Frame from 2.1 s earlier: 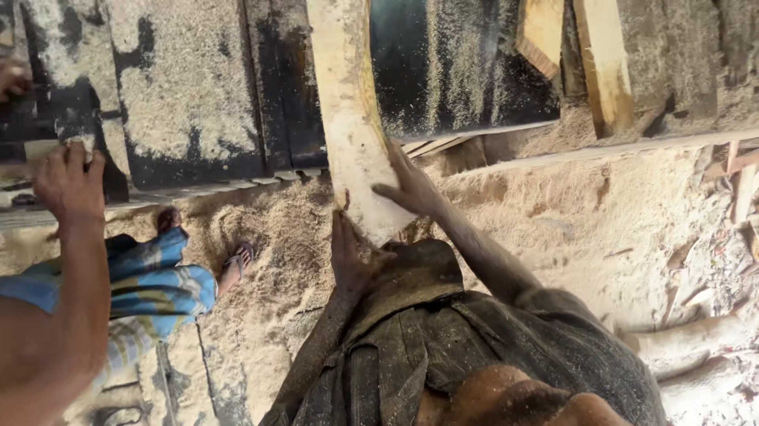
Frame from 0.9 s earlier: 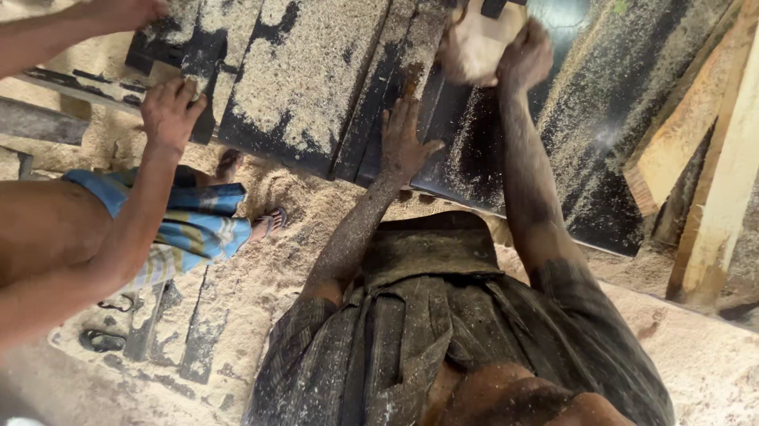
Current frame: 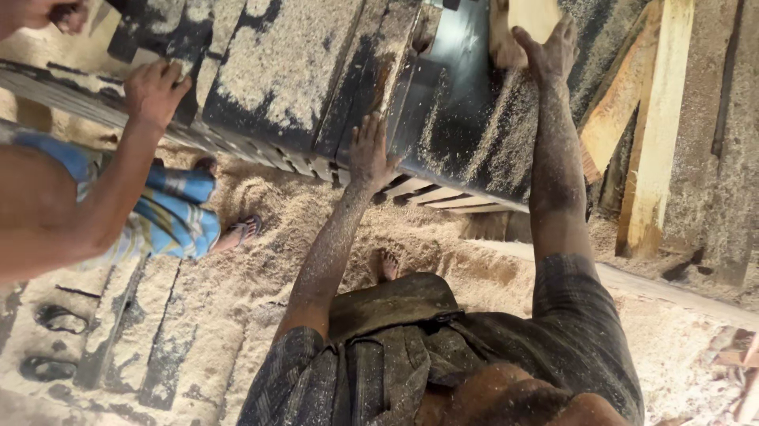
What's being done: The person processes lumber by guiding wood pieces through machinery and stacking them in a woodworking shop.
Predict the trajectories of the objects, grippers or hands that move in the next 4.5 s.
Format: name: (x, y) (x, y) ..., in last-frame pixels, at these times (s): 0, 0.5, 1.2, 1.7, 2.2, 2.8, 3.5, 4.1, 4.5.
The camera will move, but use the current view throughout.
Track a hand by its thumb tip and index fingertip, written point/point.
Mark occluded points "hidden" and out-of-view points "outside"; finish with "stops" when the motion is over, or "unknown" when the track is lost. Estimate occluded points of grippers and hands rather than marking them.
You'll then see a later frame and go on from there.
thick curved pale wood slab: (530, 18) (493, 151) (446, 234) (445, 179) (424, 125) (406, 115) (419, 78) (443, 21) (445, 68)
left hand: (401, 158)/(378, 117) (463, 251)/(449, 206) (403, 362)/(401, 321) (402, 319)/(399, 277) (391, 220)/(372, 192) (405, 250)/(364, 198) (407, 173)/(377, 118) (405, 133)/(370, 83) (400, 120)/(368, 75)
right hand: (525, 26)/(577, 10) (459, 207)/(508, 168) (410, 328)/(453, 270) (409, 284)/(448, 228) (396, 179)/(438, 132) (400, 212)/(430, 174) (445, 123)/(447, 112) (503, 1)/outside (559, 9)/(580, 7)

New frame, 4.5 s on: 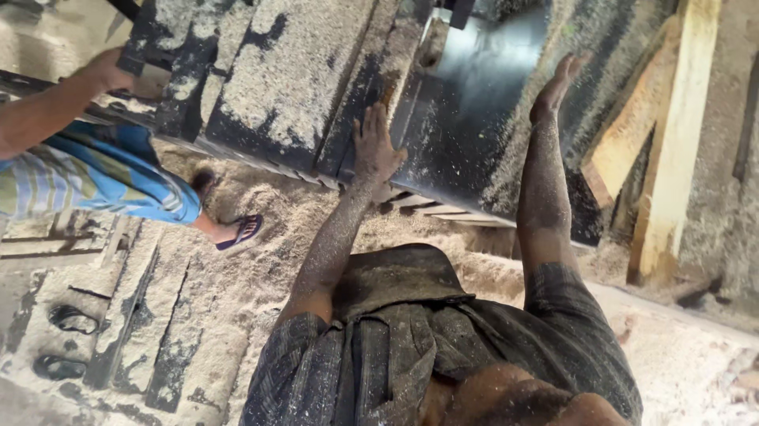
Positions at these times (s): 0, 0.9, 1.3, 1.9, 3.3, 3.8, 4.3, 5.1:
thick curved pale wood slab: (458, 102) (459, 211) (436, 230) (445, 195) (438, 101) (442, 34) (469, 69) (510, 122)
left hand: (410, 153)/(378, 108) (448, 307)/(431, 273) (411, 357)/(407, 312) (421, 336)/(412, 292) (427, 212)/(402, 154) (451, 81)/(404, 34) (411, 126)/(382, 81) (445, 214)/(431, 191)
right hand: (580, 48)/(601, 44) (425, 250)/(477, 203) (396, 299)/(448, 242) (406, 279)/(456, 223) (470, 156)/(465, 151) (505, 43)/(521, 47) (512, 116)/(528, 108) (463, 176)/(484, 130)

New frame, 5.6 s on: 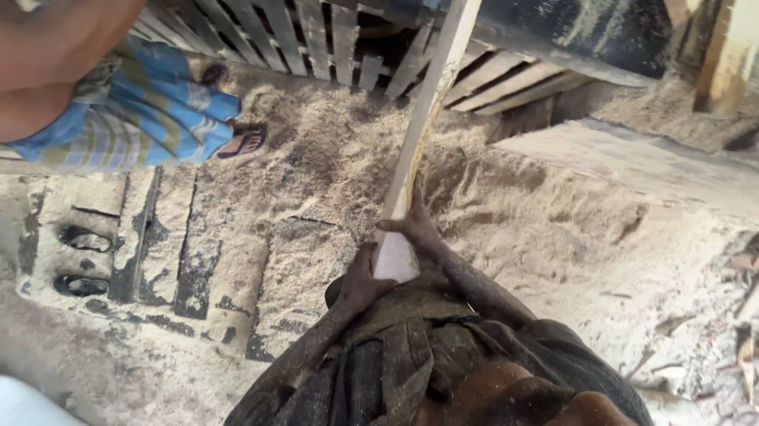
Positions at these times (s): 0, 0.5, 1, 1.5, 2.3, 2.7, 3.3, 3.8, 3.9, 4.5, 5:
thick curved pale wood slab: (429, 112) (417, 81) (398, 17) outside hidden hidden hidden hidden hidden hidden hidden
straight black guide bar: outside outside outside outside outside outside (338, 18) outside stops
black guide bar with hooked end: outside outside outside outside outside outside (441, 51) (407, 1) (406, 6) outside outside
left hand: (398, 285)/(378, 250) (413, 260)/(376, 210) (395, 185)/(358, 138) (401, 62)/outside (310, 48)/(282, 57) (366, 84)/(352, 69) (341, 149)/(329, 137) outside outside (339, 174)/(321, 147) (396, 169)/(396, 147)
right hand: (377, 227)/(418, 174) (377, 194)/(421, 129) (361, 114)/(404, 52) outside (420, 29)/outside (369, 54)/outside (459, 161)/(419, 137) (453, 89)/(412, 80) (456, 103)/(417, 93) (336, 18)/outside (500, 50)/(553, 22)

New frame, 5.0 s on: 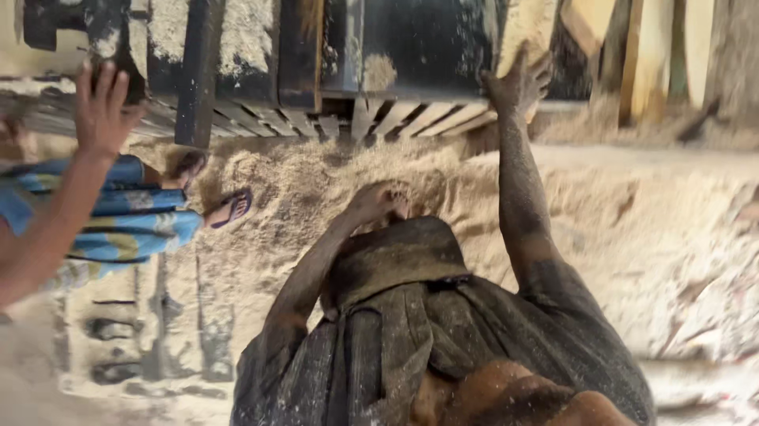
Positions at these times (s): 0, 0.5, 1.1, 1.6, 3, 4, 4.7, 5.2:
angled orange-tan wood board: (587, 24) (587, 24) (587, 24) (578, 8) outside hidden hidden hidden
long pale plank with stained end: (645, 65) (645, 65) (645, 65) (645, 65) (645, 65) (490, 63) (471, 102) outside
flat sawn yellowish plank: (525, 41) (451, 150) (438, 47) outside hidden hidden hidden hidden
left hand: (397, 205)/(394, 183) (475, 163)/(446, 125) (455, 37)/(408, 15) (448, 71)/(420, 34) (343, 45)/(337, 51) (423, 115)/(414, 105) (508, 109)/(449, 74) outside
right hand: (483, 78)/(531, 47) (512, 288)/(520, 248) (508, 184)/(506, 153) outside (374, 44)/(397, 3) (436, 178)/(477, 148) (531, 258)/(551, 248) (551, 151)/(571, 140)

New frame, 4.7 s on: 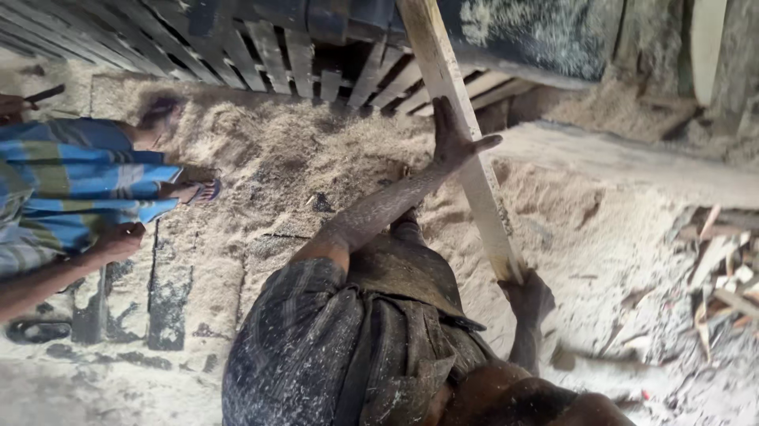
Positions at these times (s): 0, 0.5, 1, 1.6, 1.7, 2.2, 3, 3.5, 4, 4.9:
long pale plank with stained end: (460, 130) (495, 21) outside hidden hidden hidden hidden hidden outside outside
narrow bark-edged wood slab: (707, 47) (707, 47) (707, 47) (521, 48) (504, 49) (467, 128) (454, 101) (451, 61) outside (493, 7)
left hand: (495, 138)/(444, 96) (512, 24)/outside (421, 50)/(398, 13) (439, 72)/(421, 38) (455, 107)/(439, 80) (421, 216)/(403, 178) (424, 222)/(399, 188) (422, 179)/(404, 152) (428, 44)/(420, 20) (413, 80)/(401, 51)
right hand: (499, 282)/(519, 275) (530, 184)/(549, 176) (578, 13)/outside (498, 129)/(474, 120) (476, 130)/(453, 129) (435, 163)/(472, 145) (427, 163)/(456, 139) (441, 130)/(457, 113) outside (522, 7)/(537, 5)

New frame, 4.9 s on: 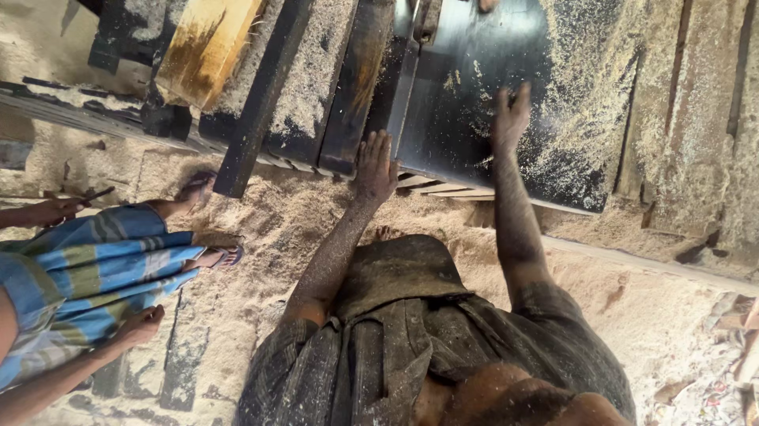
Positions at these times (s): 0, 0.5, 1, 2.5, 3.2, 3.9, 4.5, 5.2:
narrow bark-edged wood slab: (473, 90) (496, 96) (374, 207) (508, 231) hidden hidden hidden hidden
left hand: (399, 159)/(386, 132) (434, 223)/(405, 179) (347, 361)/(337, 328) (373, 339)/(362, 314) (267, 390)/(253, 399) (132, 323)/(144, 336) (81, 379)/(28, 418) outside
right hand: (503, 87)/(520, 82) (468, 126)/(507, 86) (353, 280)/(377, 236) (403, 355)/(411, 319) (328, 346)/(331, 313) (226, 329)/(239, 300) (292, 296)/(310, 271) (358, 174)/(367, 167)

